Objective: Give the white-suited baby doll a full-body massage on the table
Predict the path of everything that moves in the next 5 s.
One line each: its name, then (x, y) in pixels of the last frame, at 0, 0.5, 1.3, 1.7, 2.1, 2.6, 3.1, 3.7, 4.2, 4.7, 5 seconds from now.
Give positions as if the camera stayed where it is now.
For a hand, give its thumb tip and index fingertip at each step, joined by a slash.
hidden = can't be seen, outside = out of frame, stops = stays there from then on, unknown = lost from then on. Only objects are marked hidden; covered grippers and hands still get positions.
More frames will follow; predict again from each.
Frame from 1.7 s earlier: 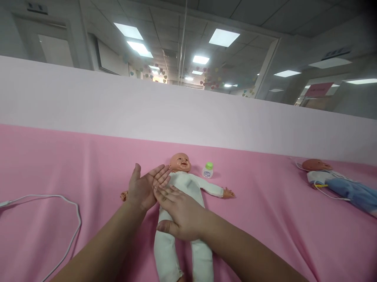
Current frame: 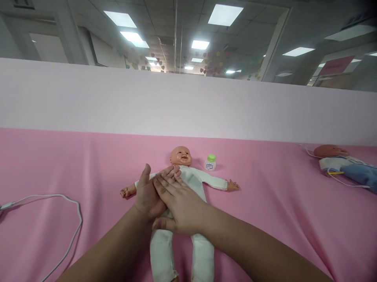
baby doll in white suit: (188, 185) (188, 185) (188, 185) (180, 185) (180, 187) (181, 182) (183, 184) (183, 184) (182, 185) (181, 181) (182, 185)
left hand: (150, 164)/(173, 165) (137, 160)/(161, 161) (146, 162)/(167, 164) (165, 169)/(169, 167) (171, 173)/(173, 170) (192, 208)/(191, 186) (189, 184)/(189, 171) (170, 175)/(171, 172) (171, 175)/(171, 172) unknown
right hand: (148, 228)/(154, 181) (148, 238)/(150, 186) (156, 215)/(164, 181) (177, 227)/(163, 215) (180, 199)/(177, 177) (199, 186)/(196, 175) (197, 187)/(195, 175) (181, 230)/(168, 205) (198, 185)/(198, 175) stops

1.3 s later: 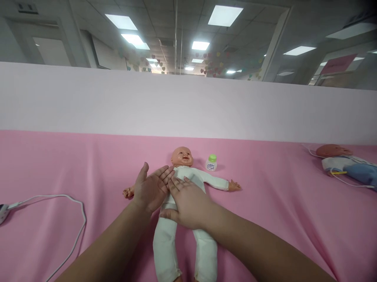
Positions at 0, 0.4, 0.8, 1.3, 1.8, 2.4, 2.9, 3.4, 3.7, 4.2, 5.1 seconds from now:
baby doll in white suit: (185, 180) (175, 186) (178, 186) (188, 183) (193, 184) (186, 183) (185, 184) (187, 180) (189, 184) (188, 186) (186, 188)
left hand: (148, 162)/(168, 165) (167, 169)/(171, 168) (173, 173)/(175, 170) (194, 208)/(192, 186) (191, 184)/(191, 171) (172, 175)/(173, 172) (173, 175)/(173, 172) unknown
right hand: (159, 214)/(166, 181) (179, 226)/(165, 215) (182, 198)/(178, 177) (201, 186)/(197, 175) (199, 187)/(196, 175) (183, 229)/(170, 204) (199, 185)/(199, 175) (200, 186)/(200, 175) (199, 186)/(200, 175) (208, 182)/(210, 184) (229, 175)/(228, 173)

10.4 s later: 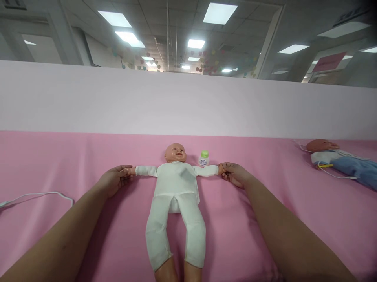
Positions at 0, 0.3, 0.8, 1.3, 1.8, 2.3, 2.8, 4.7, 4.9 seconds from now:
left hand: (130, 172)/(133, 167) (132, 172)/(133, 168) (130, 169)/(133, 169) (133, 172)/(134, 168) (132, 167)/(132, 172) (131, 174)/(132, 169) (142, 171)/(142, 170) unknown
right hand: (220, 168)/(220, 168) (222, 171)/(220, 166) (221, 163)/(224, 170) (223, 169)/(220, 166) (220, 164)/(225, 171) (226, 171)/(220, 165) (210, 168)/(210, 167) (205, 166)/(207, 157) (199, 176)/(190, 171)

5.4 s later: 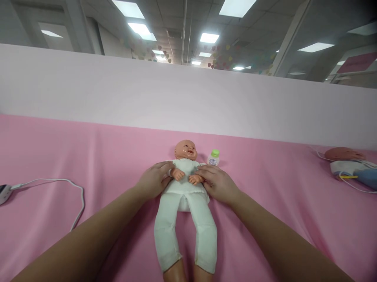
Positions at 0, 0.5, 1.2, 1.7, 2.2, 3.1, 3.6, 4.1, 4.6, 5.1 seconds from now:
left hand: (171, 176)/(176, 168) (152, 158)/(149, 160) (174, 173)/(181, 163) (174, 174)/(181, 166) (150, 159)/(147, 159) (171, 182)/(181, 174) (153, 162)/(150, 163) (152, 161)/(149, 162) (170, 178)/(177, 170) (153, 159)/(152, 160)
right hand: (205, 179)/(194, 173) (220, 163)/(222, 161) (201, 171)/(201, 161) (203, 175)/(198, 167) unknown

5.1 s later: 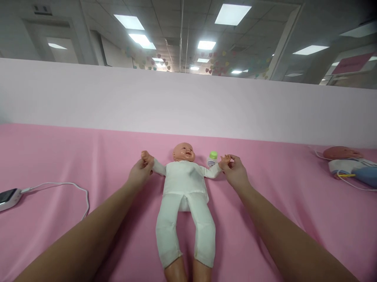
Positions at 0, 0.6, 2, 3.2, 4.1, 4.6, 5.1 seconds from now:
left hand: (154, 162)/(153, 163) (159, 163)/(158, 162) (148, 160)/(147, 161) (143, 164)/(132, 158) unknown
right hand: (221, 164)/(225, 158) (216, 167)/(219, 158) (223, 165)/(225, 167) (225, 167)/(229, 164) (221, 167)/(226, 162) (223, 165)/(231, 158) (210, 166)/(217, 153)

